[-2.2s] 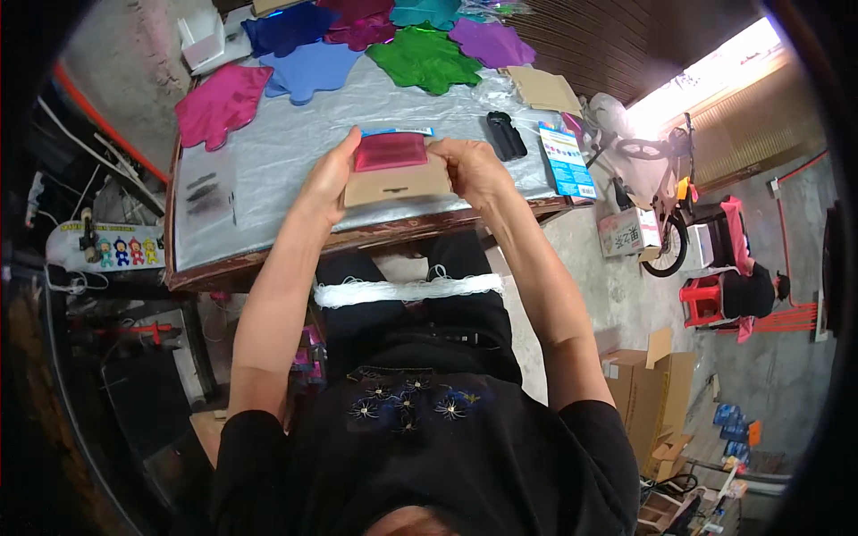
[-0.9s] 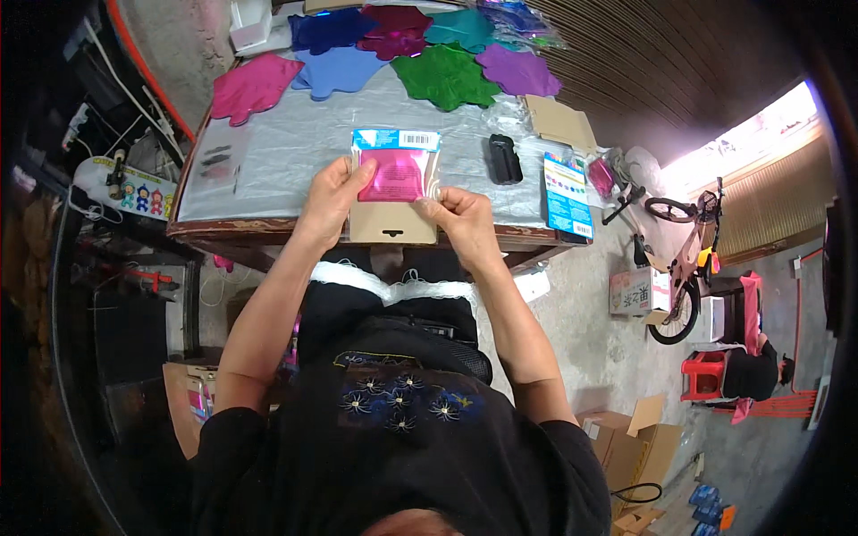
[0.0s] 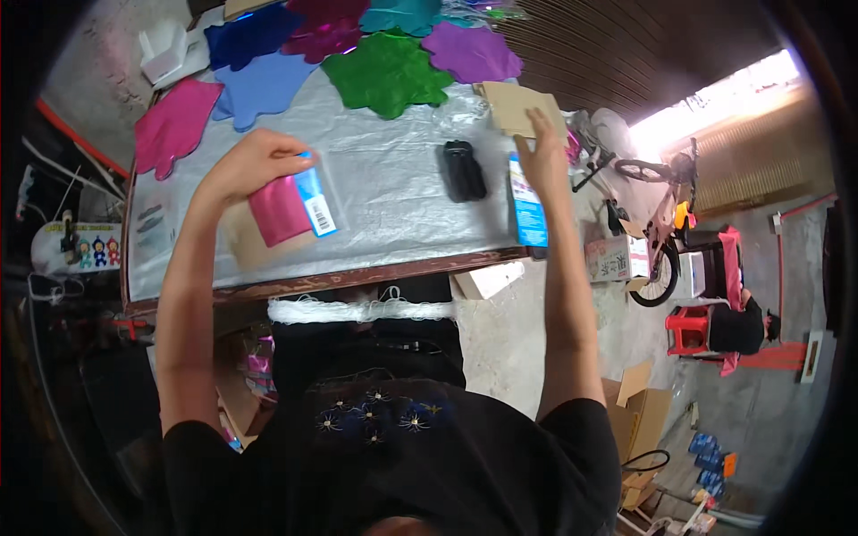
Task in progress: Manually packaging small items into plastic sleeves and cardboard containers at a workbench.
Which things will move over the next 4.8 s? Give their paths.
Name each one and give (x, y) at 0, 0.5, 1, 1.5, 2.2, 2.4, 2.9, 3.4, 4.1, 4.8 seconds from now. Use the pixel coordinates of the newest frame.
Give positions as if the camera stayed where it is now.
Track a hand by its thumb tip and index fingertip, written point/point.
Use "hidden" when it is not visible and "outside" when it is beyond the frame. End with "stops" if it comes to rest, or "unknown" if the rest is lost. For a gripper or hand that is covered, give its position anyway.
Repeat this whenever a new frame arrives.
clear sleeve with pink foil balloon and backing cards: (279, 214) (284, 206) (283, 207) (278, 206) (283, 209) (286, 213) (306, 210) (343, 179) (349, 158) (354, 226)
thin clear plastic straw: hidden hidden hidden hidden (350, 192) (339, 177) (352, 139) hidden hidden hidden
left hand: (304, 154)/(309, 156) (339, 208)/(317, 196) (330, 208)/(310, 198) (326, 206)/(307, 201) (325, 202)/(317, 207) (324, 196)/(315, 196) (323, 153)/(319, 168) (318, 134)/(326, 147) (311, 150)/(317, 147) (335, 186)/(345, 172)
right hand: (522, 134)/(532, 111) (492, 130)/(493, 118) (525, 171)/(530, 165) (522, 168)/(527, 165) (365, 191)/(368, 187) (351, 176)/(354, 172) (372, 133)/(380, 126) (410, 133)/(414, 148) (380, 123)/(381, 132) (391, 209)/(393, 213)

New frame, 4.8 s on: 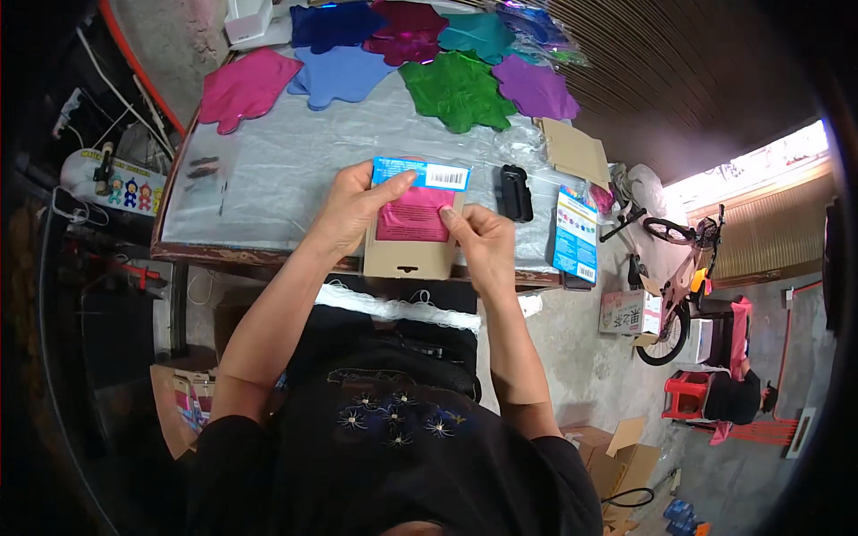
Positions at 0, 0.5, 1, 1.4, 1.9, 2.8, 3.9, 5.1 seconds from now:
clear sleeve with pink foil balloon and backing cards: (414, 218) (421, 258) (393, 268) (388, 266) (391, 269) (392, 273) (395, 277) (418, 204)
thin clear plastic straw: hidden hidden hidden hidden (484, 174) (421, 204) (414, 215) hidden
left hand: (408, 176)/(416, 168) (424, 218)/(427, 210) (403, 230)/(405, 226) (396, 228)/(398, 225) (402, 234)/(405, 229) (405, 241)/(411, 234) (406, 249)/(411, 241) (402, 163)/(413, 177)
right hand: (451, 211)/(451, 216) (446, 211)/(428, 186) (566, 193)/(568, 181) (549, 182)/(547, 173) (516, 181)/(512, 174) (453, 199)/(448, 197) (433, 204)/(429, 205) (454, 185)/(447, 191)

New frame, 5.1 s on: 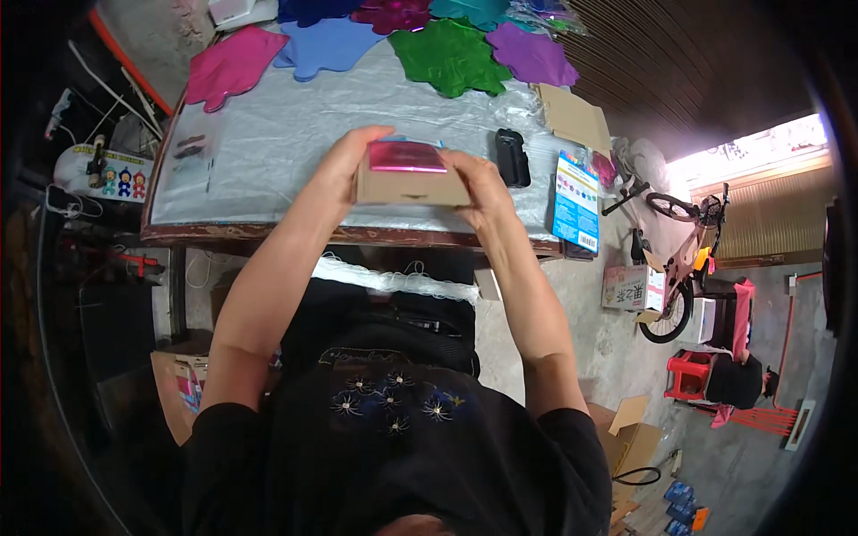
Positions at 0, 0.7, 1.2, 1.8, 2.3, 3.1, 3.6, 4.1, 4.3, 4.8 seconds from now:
clear sleeve with pink foil balloon and backing cards: (409, 170) (399, 173) (400, 212) (399, 236) (411, 251) (400, 166) (390, 168) stops
left hand: (391, 129)/(404, 143) (378, 118)/(398, 126) (392, 167)/(402, 164) (405, 201)/(412, 193) (415, 219)/(422, 215) (394, 121)/(397, 125) (383, 129)/(386, 125) (373, 141)/(381, 130) (362, 149)/(373, 137) (355, 150)/(358, 141)
right hand: (446, 150)/(439, 157) (443, 158)/(437, 165) (441, 169)/(437, 167) (426, 194)/(423, 177) (466, 181)/(471, 177) (623, 301)/(625, 303) (440, 131)/(455, 104) (422, 144)/(418, 139) (422, 146)/(416, 138) (438, 171)/(419, 144)

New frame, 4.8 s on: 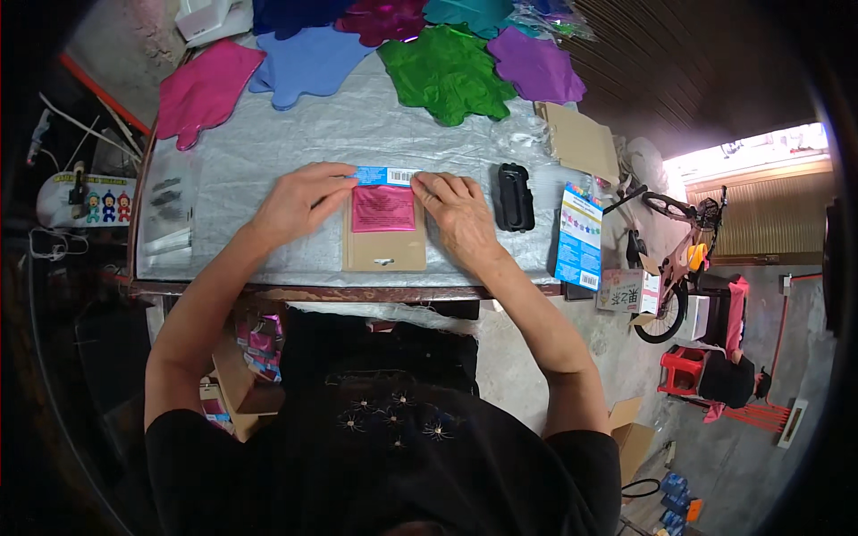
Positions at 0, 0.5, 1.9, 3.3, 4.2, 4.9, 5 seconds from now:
clear sleeve with pink foil balloon and backing cards: (383, 217) (389, 206) (236, 330) hidden hidden hidden hidden
long bundle of white strings: (422, 320) (422, 320) (422, 320) (370, 323) (388, 317) stops
left hand: (346, 193)/(349, 181) (380, 155)/(367, 162) (192, 338)/(196, 329) (317, 336)/(322, 327) (422, 307)/(411, 307) (415, 340)/(418, 334) (411, 346)/(413, 339)
right hand: (436, 211)/(416, 181) (441, 197)/(434, 190) (350, 290)/(339, 279) (461, 335)/(460, 321) (487, 336)/(489, 328) (520, 138)/(528, 131) (516, 138)/(526, 132)

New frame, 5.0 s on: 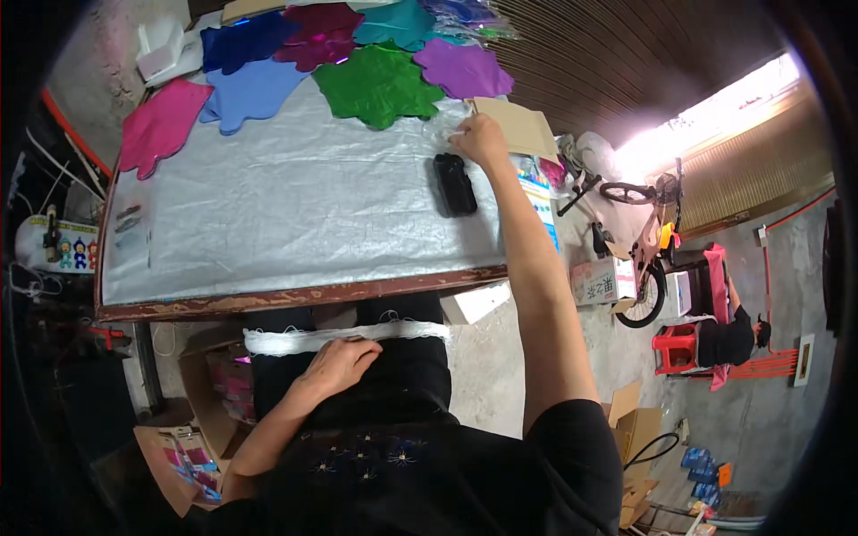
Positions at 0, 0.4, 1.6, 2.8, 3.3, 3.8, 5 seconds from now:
single white string: hidden hidden hidden (308, 331) (313, 298) (281, 310) (306, 277)
left hand: (376, 357)/(379, 350) (372, 357)/(373, 347) (224, 344)/(284, 247) (285, 326)/(282, 325) (324, 312)/(355, 322) (214, 254)/(242, 265) (197, 143)/(326, 135)
right hand: (452, 137)/(461, 131) (458, 134)/(464, 134) (272, 365)/(247, 339) (338, 329)/(330, 316) (203, 143)/(214, 153) (326, 336)/(318, 341) outside/(195, 1)

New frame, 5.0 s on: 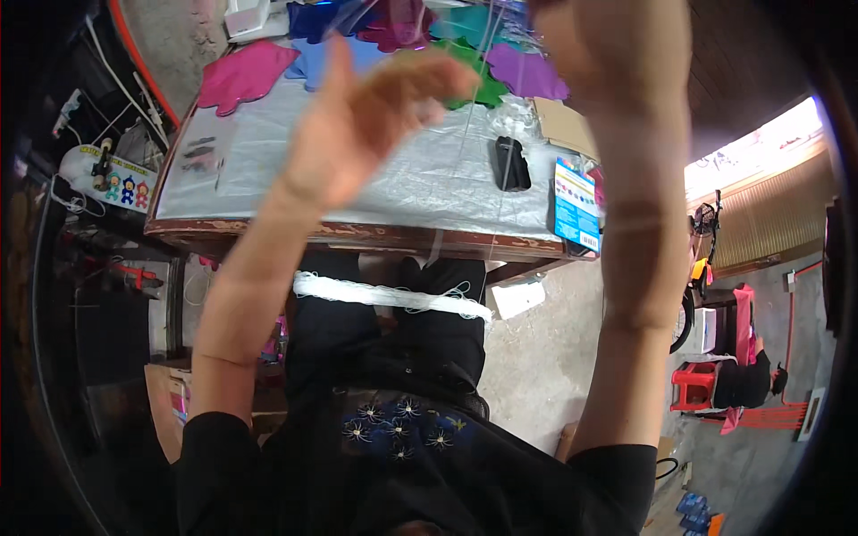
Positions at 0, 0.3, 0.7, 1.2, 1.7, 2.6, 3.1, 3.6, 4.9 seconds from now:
single white string: (469, 114) (547, 136) (486, 132) (577, 66) (402, 161) (394, 166) (399, 195) (388, 196) hidden
left hand: (369, 42)/(463, 67) (474, 268)/(484, 273) (354, 26)/(413, 44) (389, 107)/(389, 112) (328, 156)/(333, 135) (369, 159)/(378, 148) (387, 179)/(389, 152) (379, 163)/(421, 169) (375, 164)/(421, 151)

